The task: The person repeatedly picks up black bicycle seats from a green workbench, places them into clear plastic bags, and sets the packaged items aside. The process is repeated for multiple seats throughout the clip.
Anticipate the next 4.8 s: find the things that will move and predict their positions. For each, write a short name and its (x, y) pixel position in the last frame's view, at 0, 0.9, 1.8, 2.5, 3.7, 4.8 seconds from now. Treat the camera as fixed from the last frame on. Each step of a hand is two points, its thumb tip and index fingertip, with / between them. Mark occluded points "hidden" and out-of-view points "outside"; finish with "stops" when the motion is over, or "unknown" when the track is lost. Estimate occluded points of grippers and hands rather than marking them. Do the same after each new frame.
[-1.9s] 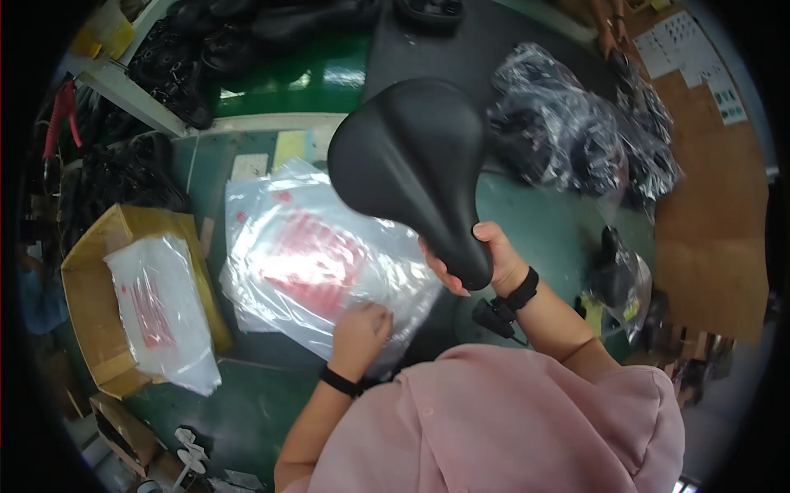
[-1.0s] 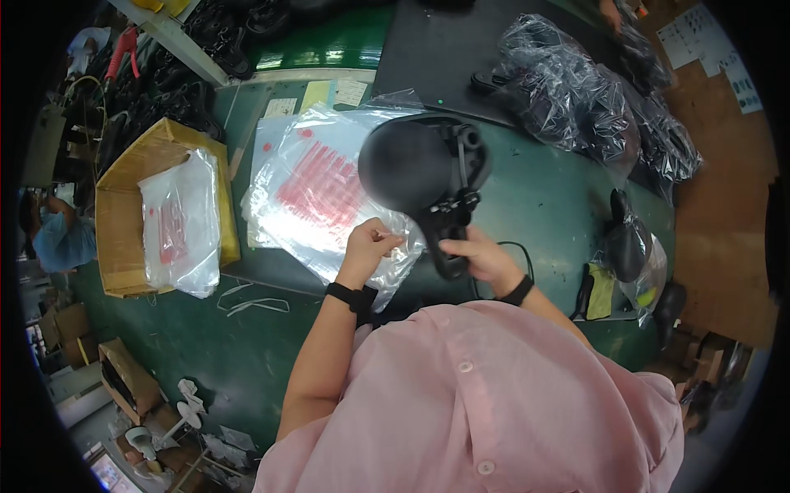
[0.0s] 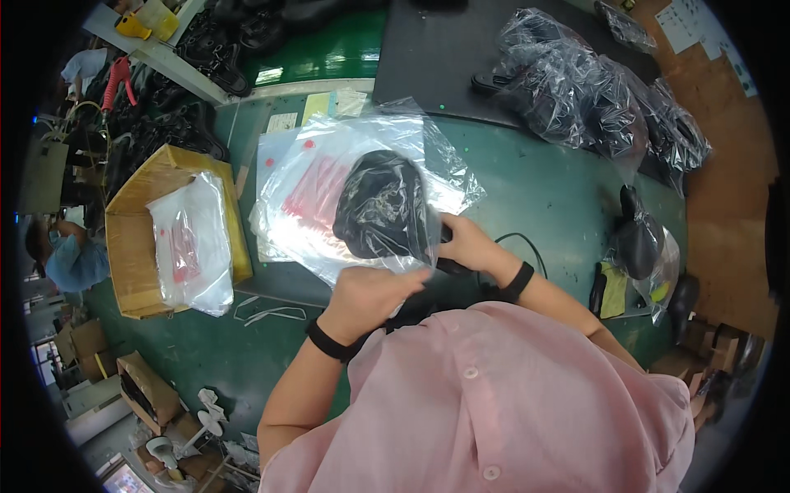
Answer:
black bicycle seat: hidden outside (447, 90) (469, 153) (350, 198) hidden
clear plastic bag with red print: (309, 191) (309, 191) (309, 191) (323, 195) (341, 194) hidden
black bicycle seat: hidden (274, 27) (274, 27) (274, 27) (274, 27) (315, 24)
left hand: (408, 294)/(420, 279) (333, 150)/(316, 127) (415, 180)/(382, 149) (371, 190)/(370, 197) (347, 230)/(348, 232) (365, 226)/(362, 201)
right hand: (431, 249)/(430, 227) (422, 5)/outside (481, 150)/(469, 129) (486, 222)/(470, 194) (409, 238)/(394, 210) (349, 14)/(356, 24)

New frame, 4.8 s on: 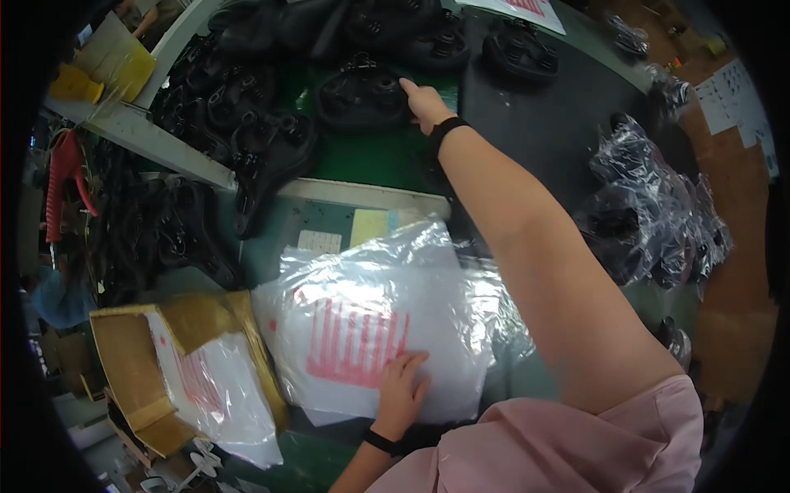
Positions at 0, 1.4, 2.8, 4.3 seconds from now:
black bicycle seat: (364, 99) (582, 449) (432, 371) (613, 367)
clear plastic bag with red print: (377, 335) (377, 335) (372, 364) (606, 367)
left hand: (427, 381)/(424, 356) (459, 357)/(446, 343) (435, 383)/(433, 377) (561, 461)/(586, 447)
right hand: (401, 81)/(405, 93) (581, 434)/(548, 424) (460, 399)/(450, 367) (579, 389)/(581, 365)

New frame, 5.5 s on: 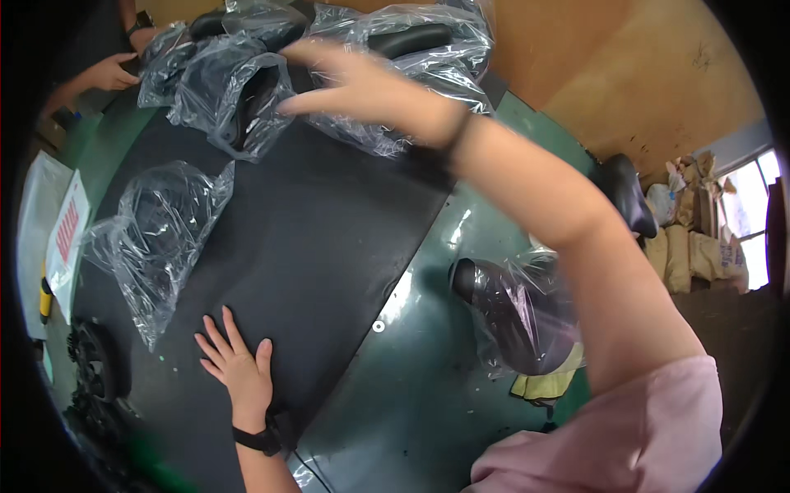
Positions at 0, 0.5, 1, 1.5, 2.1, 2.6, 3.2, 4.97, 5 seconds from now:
pile of bagged bicycle seats: (327, 74) (287, 68) (282, 60) (278, 52) stops
brown bicycle seat in clear bag: (525, 314) (525, 314) (525, 314) (525, 314) (525, 314) (511, 344) (475, 288) hidden hidden
left hand: (264, 340)/(224, 310) (268, 339)/(225, 309) (260, 326)/(222, 299) (469, 406)/(442, 378) (377, 458)/(351, 438) (527, 400)/(492, 384) (428, 362)/(421, 348) outside/(196, 492) outside
right hand: (301, 99)/(307, 59) (378, 34)/(405, 48) (537, 206)/(374, 95) (169, 412)/(143, 352) outside outside (580, 295)/(569, 299) outside outside

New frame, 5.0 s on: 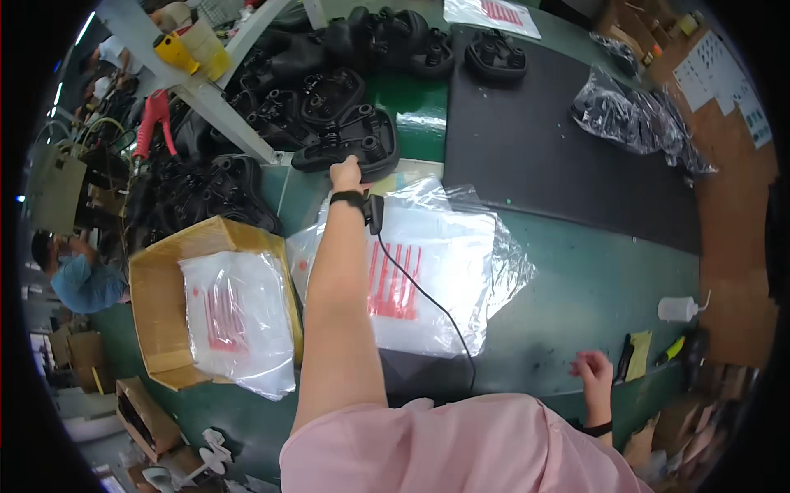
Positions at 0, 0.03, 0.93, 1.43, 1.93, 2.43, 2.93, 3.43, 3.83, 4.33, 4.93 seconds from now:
black bicycle seat: (355, 145) (359, 147) (523, 320) (549, 325) (568, 298) (538, 277) (471, 240) (414, 288) (473, 198) hidden hidden
clear plastic bag with red print: (413, 281) (413, 281) (413, 281) (413, 281) (398, 282) (415, 290) (406, 298) (421, 282) (491, 208) hidden hidden
black bicycle seat: (331, 96) (331, 96) (331, 96) (331, 96) (331, 96) (331, 96) (331, 96) (331, 96) (331, 96) (331, 96) (386, 127)
left hand: (356, 155)/(353, 157) (357, 159)/(354, 159) (489, 341)/(471, 291) (488, 297)/(472, 263) (456, 296)/(450, 292) (437, 300)/(431, 305) (329, 307)/(335, 306) (392, 302)/(403, 294) (548, 352)/(565, 330) (412, 268)/(405, 245) (373, 263)/(346, 232)
right hand: (582, 366)/(580, 359) (579, 362)/(578, 354) (555, 354)/(515, 364) (575, 359)/(540, 360) (555, 339)/(577, 317) (537, 335)/(526, 311) (474, 292)/(483, 263) (461, 315)/(456, 290) (483, 253)/(490, 227) (451, 87)/(445, 90) (436, 132)/(429, 110)

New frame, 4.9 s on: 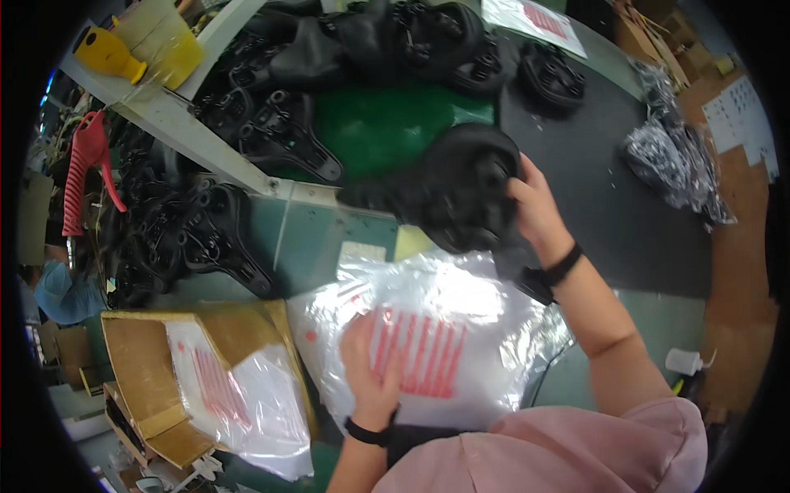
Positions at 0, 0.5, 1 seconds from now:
black bicycle seat: (451, 187) (590, 399) (607, 364)
left hand: (412, 352)/(379, 316) (553, 414)/(553, 387) (508, 362)/(506, 347)
right hand: (501, 186)/(492, 151) (646, 353)/(652, 300) (583, 383)/(583, 369)

